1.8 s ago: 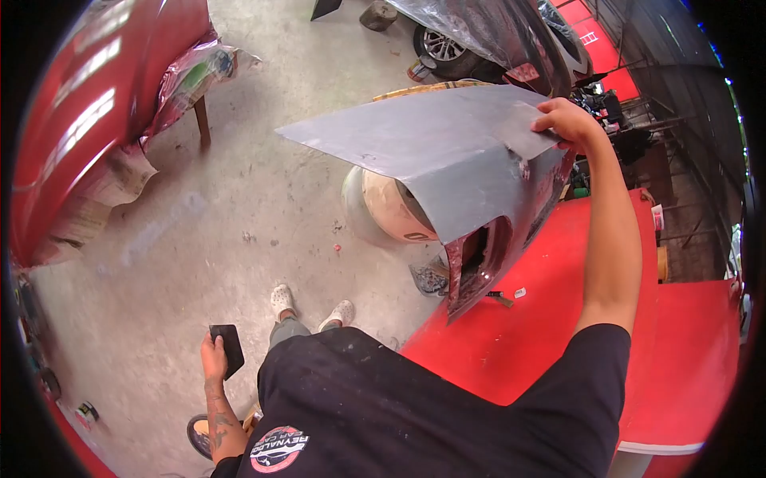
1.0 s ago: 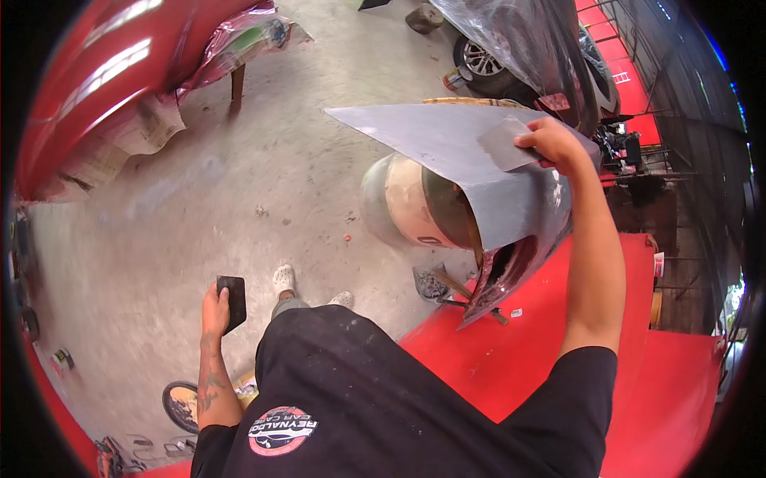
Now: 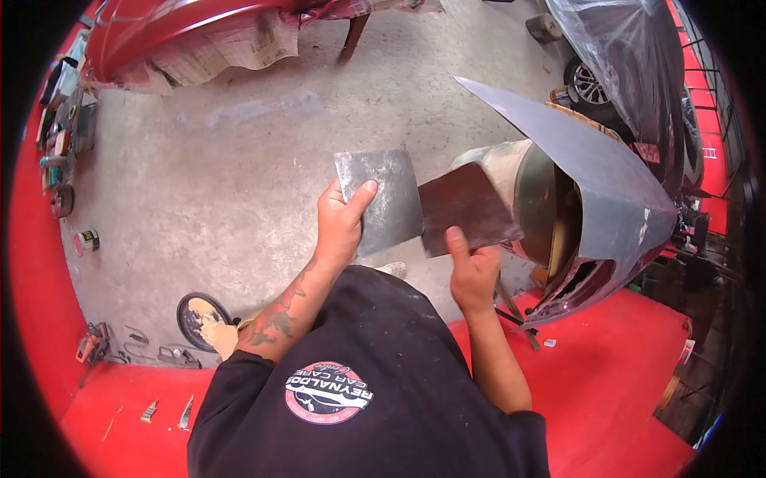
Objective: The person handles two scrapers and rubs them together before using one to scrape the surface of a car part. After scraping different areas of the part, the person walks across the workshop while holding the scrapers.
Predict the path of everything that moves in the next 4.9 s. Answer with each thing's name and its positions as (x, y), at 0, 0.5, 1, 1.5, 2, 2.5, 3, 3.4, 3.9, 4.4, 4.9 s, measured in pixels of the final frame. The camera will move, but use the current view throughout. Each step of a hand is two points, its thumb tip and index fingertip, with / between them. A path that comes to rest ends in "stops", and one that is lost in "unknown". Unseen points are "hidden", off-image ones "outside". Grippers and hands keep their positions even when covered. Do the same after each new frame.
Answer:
square metal scraper: (381, 200) (388, 194) (421, 252) (426, 218) (413, 203) (383, 201) (394, 206) (386, 204) stops
square metal scraper: (467, 210) (472, 219) (476, 224) (488, 244) (501, 265) (515, 288) (577, 297) (574, 288) (581, 282) (580, 265) (572, 268)
left hand: (372, 182)/(375, 173) (387, 196)/(383, 187) (417, 230)/(419, 225) (422, 198)/(422, 194) (412, 212)/(411, 210) (375, 202)/(375, 195) (388, 207)/(389, 203) (381, 205)/(382, 201) (378, 204)/(379, 201) (382, 201)/(382, 199) (378, 197)/(377, 193)
right hand: (454, 229)/(454, 219) (436, 227)/(435, 205) (479, 214)/(462, 202) (431, 237)/(415, 227) (433, 239)/(437, 216) (510, 297)/(516, 286) (575, 301)/(590, 296) (563, 296)/(587, 294) (570, 289)/(598, 289) (569, 272)/(595, 267) (562, 282)/(584, 271)

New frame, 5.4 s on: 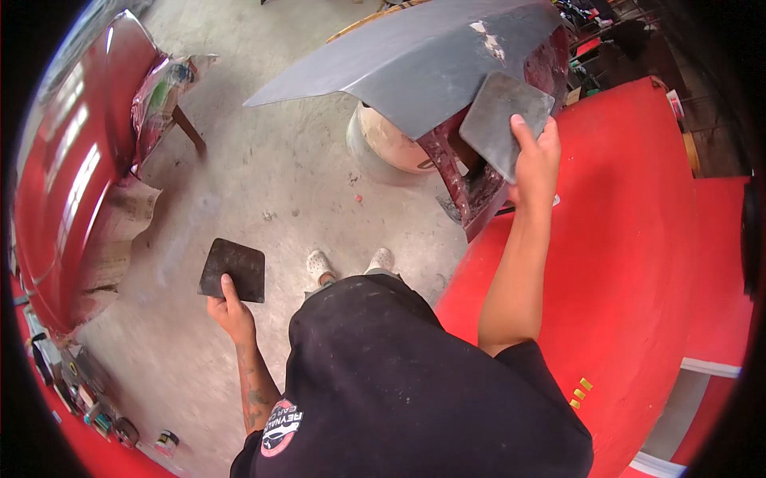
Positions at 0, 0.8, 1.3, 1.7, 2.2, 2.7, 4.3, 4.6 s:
square metal scraper: (233, 270) (245, 268) (306, 262) (338, 262) (360, 266) (345, 284) (340, 292) (339, 296)
square metal scraper: (505, 124) (520, 192) (543, 170) (545, 141) (532, 128) (554, 105) (541, 50) (538, 47)
left hand: (224, 276)/(227, 268) (234, 271)/(235, 265) (300, 264)/(297, 258) (335, 266)/(328, 260) (358, 268)/(352, 263) (341, 289)/(336, 283) (339, 297)/(332, 290) (335, 300)/(330, 292)
right hand: (517, 115)/(524, 107) (525, 192)/(530, 186) (552, 168)/(547, 161) (552, 141)/(543, 134) (540, 134)/(536, 116) (562, 107)/(560, 98) (554, 64)/(550, 56) (548, 61)/(543, 51)

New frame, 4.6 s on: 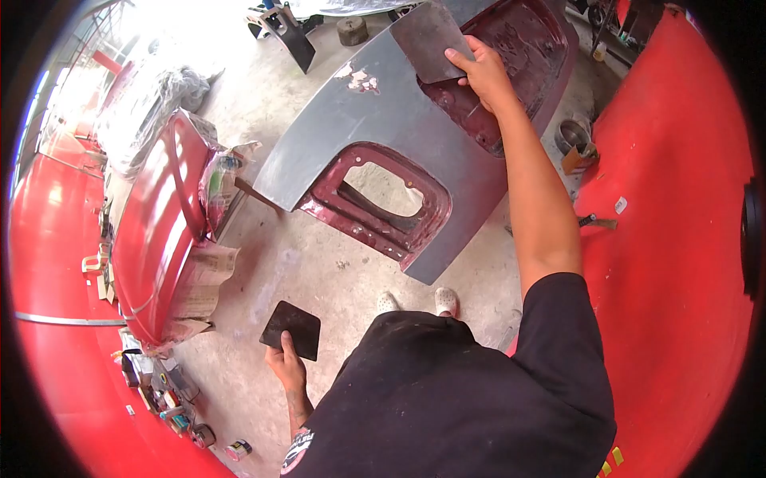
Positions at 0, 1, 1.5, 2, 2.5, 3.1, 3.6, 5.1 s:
square metal scraper: (292, 330) (298, 332) (295, 338) (296, 334) (297, 334) (295, 336) (296, 334) (307, 309)
square metal scraper: (432, 43) (409, 57) (435, 40) (432, 41) (412, 56) (413, 82) (524, 135) (473, 226)
left hand: (284, 331)/(288, 326) (293, 333)/(295, 329) (289, 340)/(292, 335) (289, 336)/(292, 332) (290, 336)/(294, 332) (289, 337)/(291, 332) (287, 336)/(291, 333) (301, 310)/(304, 308)
right hand: (447, 51)/(449, 41) (425, 57)/(423, 48) (451, 50)/(450, 43) (447, 49)/(443, 44) (432, 59)/(427, 56) (435, 74)/(427, 66) (529, 148)/(531, 125) (466, 240)/(473, 227)

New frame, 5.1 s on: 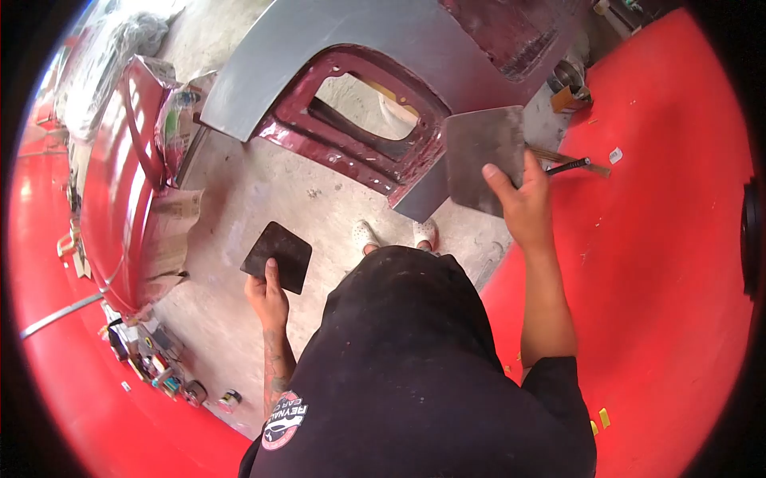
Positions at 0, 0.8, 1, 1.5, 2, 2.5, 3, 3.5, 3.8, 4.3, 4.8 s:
square metal scraper: (278, 257) (268, 248) (267, 249) (270, 249) (272, 247) (271, 245) (272, 245) (270, 247) stops
square metal scraper: (485, 158) (415, 237) (410, 237) (407, 242) (491, 149) (486, 167) (475, 196) (496, 161) (487, 160) (471, 173) (495, 133)
left hand: (270, 260)/(273, 255) (260, 250)/(265, 245) (260, 251)/(264, 246) (264, 250)/(268, 245) (264, 251)/(269, 247) (264, 248)/(269, 244) (265, 247)/(270, 243) (262, 248)/(268, 244) stops
right hand: (477, 175)/(484, 158) (420, 253)/(428, 237) (418, 251)/(429, 238) (420, 254)/(431, 243) (484, 157)/(495, 136) (471, 178)/(495, 150) (462, 204)/(487, 173) (482, 170)/(509, 144) (473, 169)/(509, 139) (464, 185)/(488, 149) (479, 150)/(496, 131)

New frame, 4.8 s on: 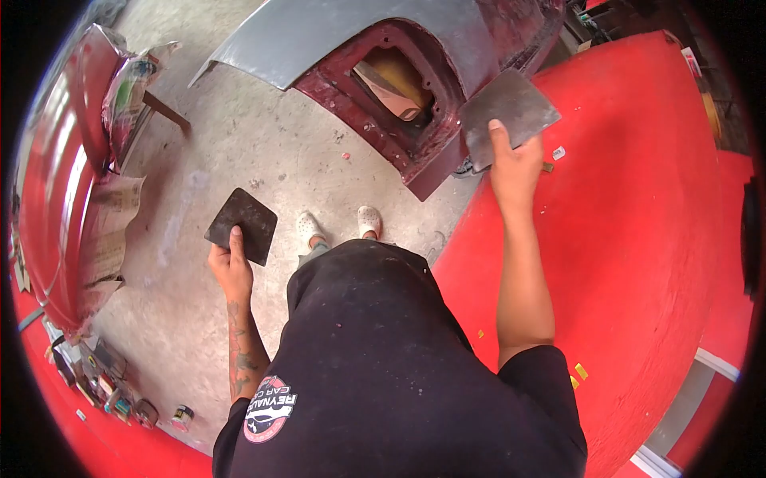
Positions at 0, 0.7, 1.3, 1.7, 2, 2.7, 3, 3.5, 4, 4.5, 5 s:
square metal scraper: (243, 225) (241, 223) (245, 222) (258, 213) (278, 218) (304, 230) (312, 234) (322, 237) (333, 238) (344, 231) (339, 237)
square metal scraper: (507, 117) (441, 199) (472, 193) (459, 170) (462, 174) (461, 170) (462, 176) (435, 219) (450, 187) (467, 164) (512, 126)
right hand: (495, 128)/(505, 116) (464, 203)/(439, 147) (482, 203)/(476, 185) (482, 165)/(490, 153) (475, 179)/(479, 174) (478, 169)/(477, 157) (475, 178)/(473, 172) (438, 223)/(439, 211) (443, 204)/(456, 186) (462, 174)/(475, 158) (518, 128)/(526, 119)

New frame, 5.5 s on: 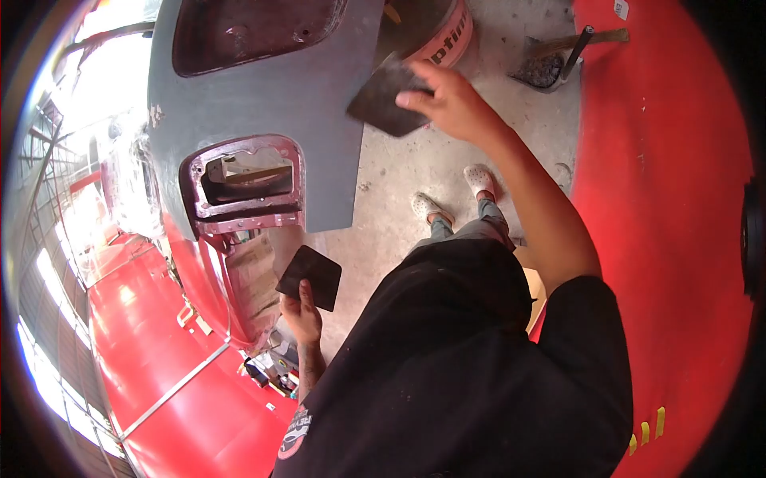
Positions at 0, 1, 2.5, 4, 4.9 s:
square metal scraper: (309, 277) (313, 283) (319, 285) (323, 293) (323, 295)
square metal scraper: (390, 99) (375, 185) (402, 24) (378, 25) (295, 107)
left hand: (302, 281)/(304, 273) (307, 284)/(308, 278) (314, 287)/(315, 280) (319, 293)/(321, 288) (316, 295)/(319, 289)
right hand: (399, 96)/(402, 66) (400, 208)/(397, 207) (412, 12)/outside (375, 5)/outside (306, 71)/(321, 50)

